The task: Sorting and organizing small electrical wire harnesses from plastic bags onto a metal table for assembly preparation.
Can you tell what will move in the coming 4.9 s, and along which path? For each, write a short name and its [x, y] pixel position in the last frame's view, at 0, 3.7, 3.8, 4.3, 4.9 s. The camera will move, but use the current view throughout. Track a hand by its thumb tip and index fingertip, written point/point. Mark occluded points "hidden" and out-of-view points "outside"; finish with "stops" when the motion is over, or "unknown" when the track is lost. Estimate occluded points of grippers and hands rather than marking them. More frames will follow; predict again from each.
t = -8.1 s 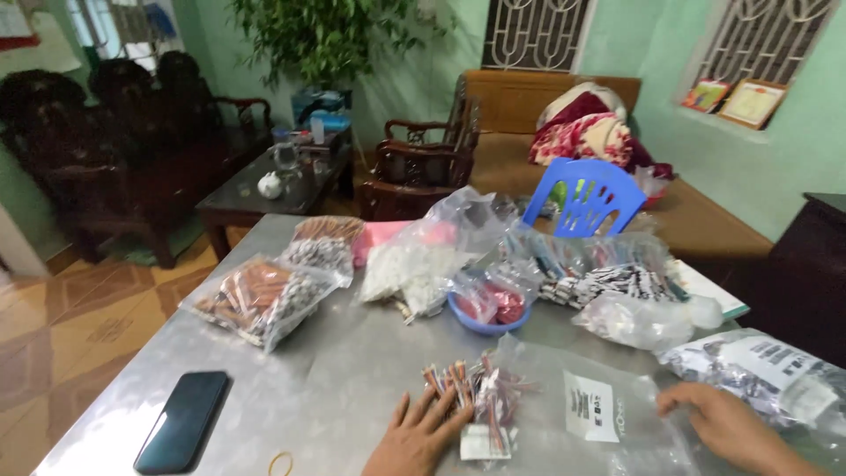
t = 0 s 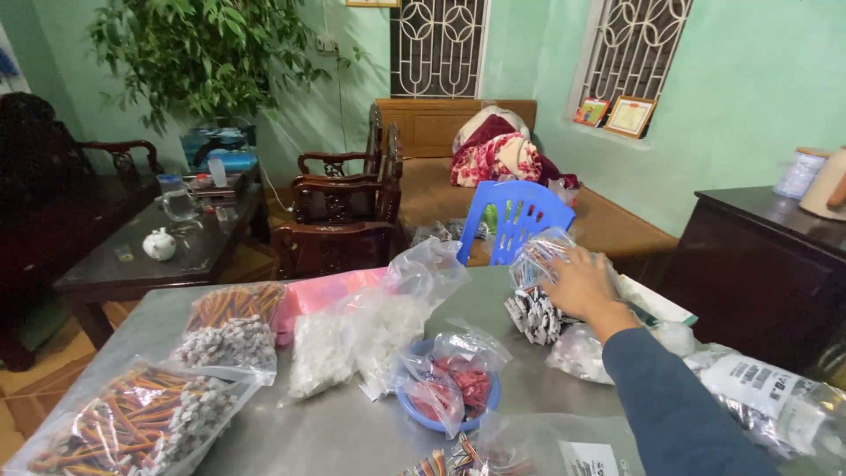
clear plastic bag with white label: [555, 450] [555, 450] [555, 450] [555, 450] outside
bunch of multicolored wire harnesses: [463, 461] [463, 461] [463, 461] outside outside
blue bowl with bag of red parts: [448, 386] [397, 361] [396, 363] [406, 359] [406, 359]
right hand: [537, 288]/[546, 269] [427, 335]/[437, 339] [423, 331]/[433, 343] outside/[564, 408] outside/[710, 406]

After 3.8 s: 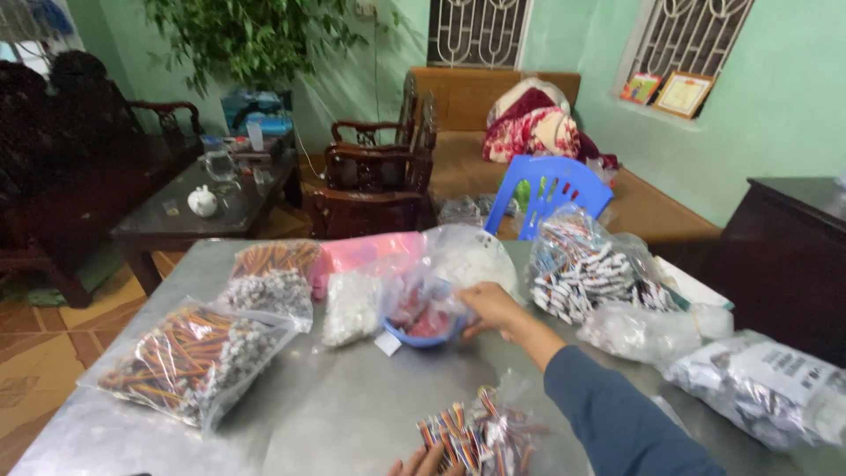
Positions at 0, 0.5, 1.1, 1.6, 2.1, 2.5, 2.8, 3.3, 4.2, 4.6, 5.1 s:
clear plastic bag with white label: [568, 430] [568, 430] [646, 462] [591, 419] [601, 390] [642, 414] [669, 456] [688, 439] [621, 433] [611, 465] [572, 475]
bunch of multicolored wire harnesses: [476, 438] [486, 446] [536, 468] outside outside outside outside outside outside stops
right hand: [454, 291]/[462, 302] [605, 455]/[589, 371] [762, 453]/[741, 380] [659, 382]/[625, 328] [692, 341]/[647, 272] [736, 390]/[711, 336] [798, 440]/[756, 366] [814, 421]/[781, 344] outside/[763, 469] outside outside

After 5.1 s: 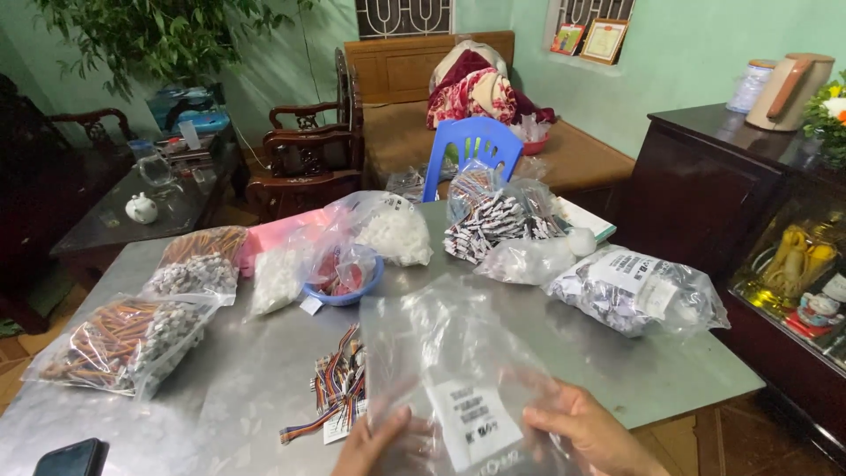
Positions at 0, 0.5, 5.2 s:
clear plastic bag with white label: [456, 383] [524, 438] hidden
left hand: [407, 410]/[415, 379] [417, 448]/[454, 447] [310, 446]/[302, 413]
right hand: [524, 412]/[504, 370] [553, 387]/[572, 411] outside

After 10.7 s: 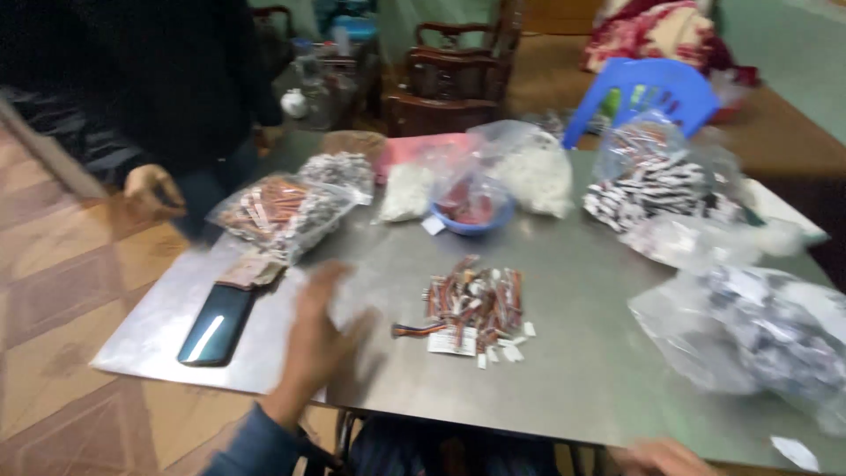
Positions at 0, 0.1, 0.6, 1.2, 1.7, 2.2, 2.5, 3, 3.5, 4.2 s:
bunch of multicolored wire harnesses: [473, 304] [473, 304] [478, 313] [472, 316] [459, 316] [460, 315] [456, 321] [463, 301] [467, 301] [476, 298]
left hand: [368, 314]/[349, 271] [429, 351]/[399, 287] [424, 344]/[425, 337] [422, 320]/[416, 321] [445, 323]/[441, 297] [408, 306]/[411, 308] [410, 307]/[408, 286] [421, 318]/[425, 305] [440, 337]/[435, 314] [425, 314]/[431, 316]
right hand: outside/[599, 443] [590, 451]/[584, 412] [517, 305]/[535, 315] [529, 278]/[520, 276] [463, 310]/[443, 313] [491, 322]/[492, 308] [467, 311]/[466, 296] [478, 333]/[474, 332] [470, 315]/[474, 316] [465, 288]/[467, 300]

